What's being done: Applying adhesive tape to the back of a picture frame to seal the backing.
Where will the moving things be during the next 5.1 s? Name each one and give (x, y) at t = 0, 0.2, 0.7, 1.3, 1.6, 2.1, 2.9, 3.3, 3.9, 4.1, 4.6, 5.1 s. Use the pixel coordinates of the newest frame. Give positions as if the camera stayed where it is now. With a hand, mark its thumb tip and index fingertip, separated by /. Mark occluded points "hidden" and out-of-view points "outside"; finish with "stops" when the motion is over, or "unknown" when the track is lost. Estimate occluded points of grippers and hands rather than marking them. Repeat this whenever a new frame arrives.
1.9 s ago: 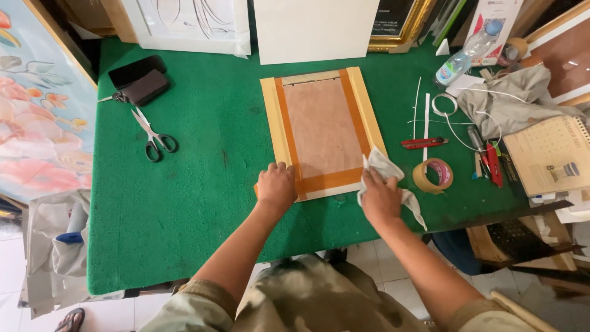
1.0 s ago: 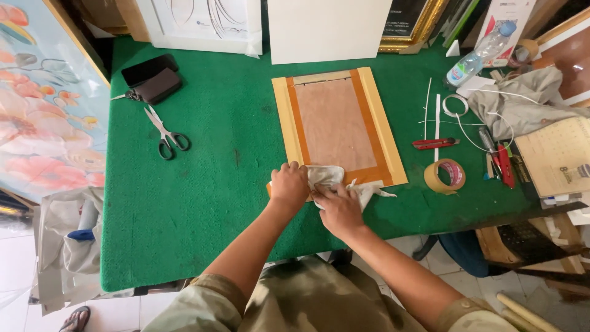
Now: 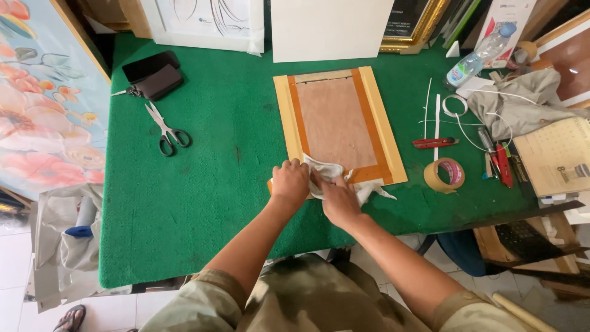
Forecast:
small white cloth: (339, 181) (338, 182) (360, 177) (345, 182) (390, 172) (340, 182) (395, 176) (417, 181) (424, 190) stops
red utility knife: (433, 143) (433, 143) (433, 143) (433, 143) (433, 143) (433, 143) (433, 143) (433, 143) (435, 142) (444, 132) (341, 178) (329, 182)
left hand: (301, 178)/(302, 176) (302, 177)/(303, 175) (301, 177)/(301, 176) (301, 182)/(302, 176) (299, 178)/(300, 174) (300, 180)/(301, 174) (299, 179)/(299, 175) (300, 182)/(297, 175) (301, 189)/(297, 179) (302, 189)/(298, 177) (307, 188)/(301, 173) (311, 186)/(305, 172)
right hand: (325, 196)/(316, 175) (321, 201)/(312, 186) (350, 198)/(341, 177) (337, 203)/(324, 187) (380, 197)/(380, 171) (326, 200)/(314, 187) (383, 189)/(376, 172) (408, 160)/(415, 164) (433, 134)/(437, 138) (430, 129)/(444, 128) (330, 179)/(331, 174) (323, 188)/(324, 178)

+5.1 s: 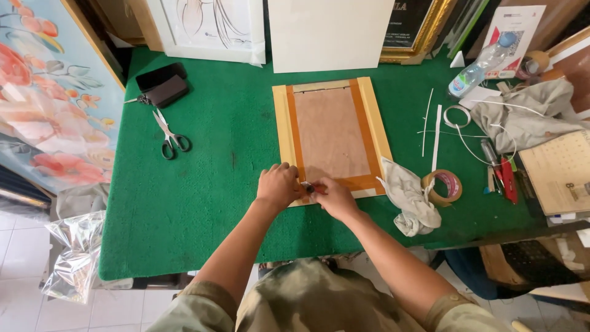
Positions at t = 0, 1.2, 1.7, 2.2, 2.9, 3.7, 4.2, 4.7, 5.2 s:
red utility knife: (315, 189) (327, 185) (310, 176) (438, 150) (446, 156) (453, 161) stops
orange-brown tape roll: hidden hidden (277, 174) (395, 161) (428, 157) (424, 158) stops
tan tape roll with pink core: (442, 187) (442, 187) (442, 187) (442, 187) (442, 187) (406, 181) (330, 174) stops
left hand: (300, 193)/(295, 179) (294, 191)/(285, 174) (287, 180)/(273, 164) (390, 191)/(401, 154) (417, 181)/(430, 166) (399, 197)/(410, 165) (348, 186)/(321, 177) (342, 178)/(316, 174) (339, 186)/(316, 175)
right hand: (309, 196)/(312, 185) (318, 193)/(318, 182) (293, 183)/(311, 182) (412, 150)/(427, 143) (452, 154)/(461, 148) (405, 168)/(403, 165) (399, 168)/(399, 165) (346, 167)/(343, 164) (426, 159)/(422, 159)

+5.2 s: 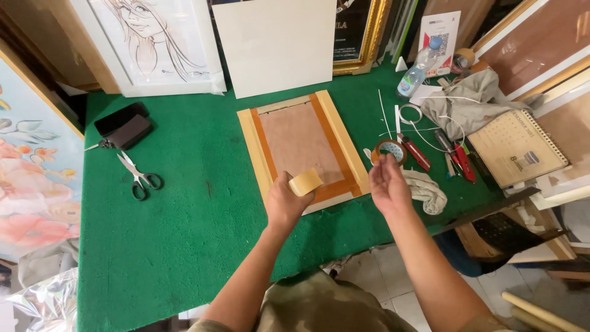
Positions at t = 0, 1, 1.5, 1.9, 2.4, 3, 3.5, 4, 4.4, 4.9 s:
tan tape roll with pink core: (305, 182) (268, 209) (259, 231) (261, 229) (262, 227) (250, 229) (241, 230) stops
left hand: (316, 195)/(293, 189) (281, 221)/(266, 206) (277, 217)/(260, 209) (278, 217)/(267, 209) (277, 216)/(265, 208) (276, 215)/(265, 210) (275, 216)/(264, 210) (268, 213)/(266, 212) stops
right hand: (390, 156)/(387, 157) (346, 181)/(347, 185) (355, 184)/(358, 184) (355, 193)/(358, 191) (355, 192)/(359, 190) (356, 195)/(361, 190) (361, 197)/(371, 181) (361, 197)/(370, 183) (320, 210)/(332, 184) (282, 211)/(299, 193)

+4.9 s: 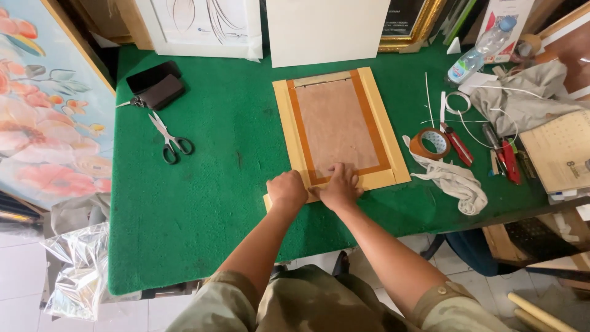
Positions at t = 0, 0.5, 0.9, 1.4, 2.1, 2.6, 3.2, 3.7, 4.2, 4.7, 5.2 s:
red utility knife: (458, 145) (458, 145) (458, 145) (452, 139) (373, 166) (321, 198) (319, 196) (322, 206) (327, 219) (328, 177) (326, 180)
left hand: (294, 187)/(296, 188) (294, 186)/(297, 189) (294, 185)/(295, 187) (303, 190)/(292, 184) (306, 190)/(295, 181) (298, 185)/(296, 184) (299, 182)/(296, 183) (301, 182)/(296, 182) (301, 186)/(297, 184) (300, 194)/(285, 177) (285, 199)/(275, 191)
right hand: (312, 189)/(331, 172) (356, 178)/(384, 172) (394, 170)/(406, 171) (459, 146)/(463, 138) (368, 175)/(372, 163) (322, 205)/(325, 205) (320, 204)/(325, 204) (320, 216)/(327, 214) (328, 233)/(335, 229) (312, 190)/(328, 185) (317, 210)/(328, 184)

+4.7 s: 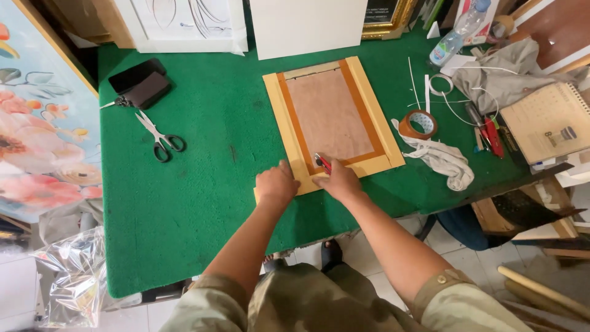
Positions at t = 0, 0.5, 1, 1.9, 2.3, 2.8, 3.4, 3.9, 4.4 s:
wooden picture frame: (331, 122) (331, 122) (331, 122) (331, 122) (334, 121) (336, 126) (339, 77) (351, 68) (329, 116)
red utility knife: (324, 164) (322, 167) (406, 154) (464, 120) stops
tan tape roll with pink core: (258, 194) (276, 193) (384, 147) (451, 129) (482, 120) stops
left hand: (297, 183)/(281, 168) (283, 188)/(273, 183) (386, 151)/(380, 139) (397, 129)/(388, 111) (292, 139)/(271, 138) (296, 121)/(285, 139) (352, 21)/(345, 9) outside (295, 150)/(277, 147)
right hand: (309, 178)/(324, 172) (315, 198)/(324, 172) (387, 141)/(388, 133) (443, 108)/(450, 98) (369, 111)/(378, 109) (378, 105)/(381, 115) (414, 71)/(461, 26) (406, 73)/(405, 90) (376, 115)/(380, 128)

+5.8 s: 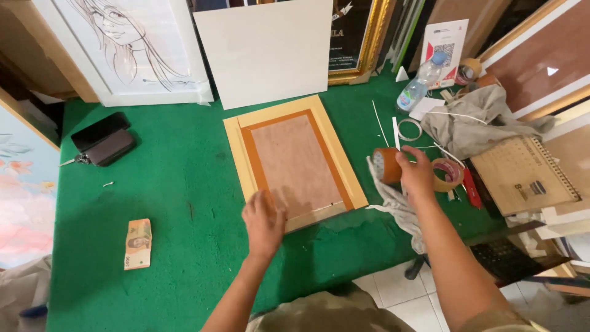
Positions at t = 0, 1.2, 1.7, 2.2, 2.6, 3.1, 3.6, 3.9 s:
orange-brown tape roll: (388, 164) (315, 205) (309, 211) (308, 211) (302, 206) (305, 201) (310, 203) (310, 203)
left hand: (284, 210)/(263, 189) (316, 217)/(316, 200) (318, 224)/(317, 206) (315, 225)/(315, 208) (313, 220)/(312, 208) (314, 219)/(314, 202) (316, 222)/(317, 207) (318, 223)/(318, 215)
right hand: (399, 153)/(404, 147) (323, 215)/(322, 195) (317, 229)/(322, 200) (313, 231)/(317, 197) (313, 225)/(320, 188) (316, 221)/(324, 182) (331, 206)/(330, 177) (331, 206)/(330, 176)

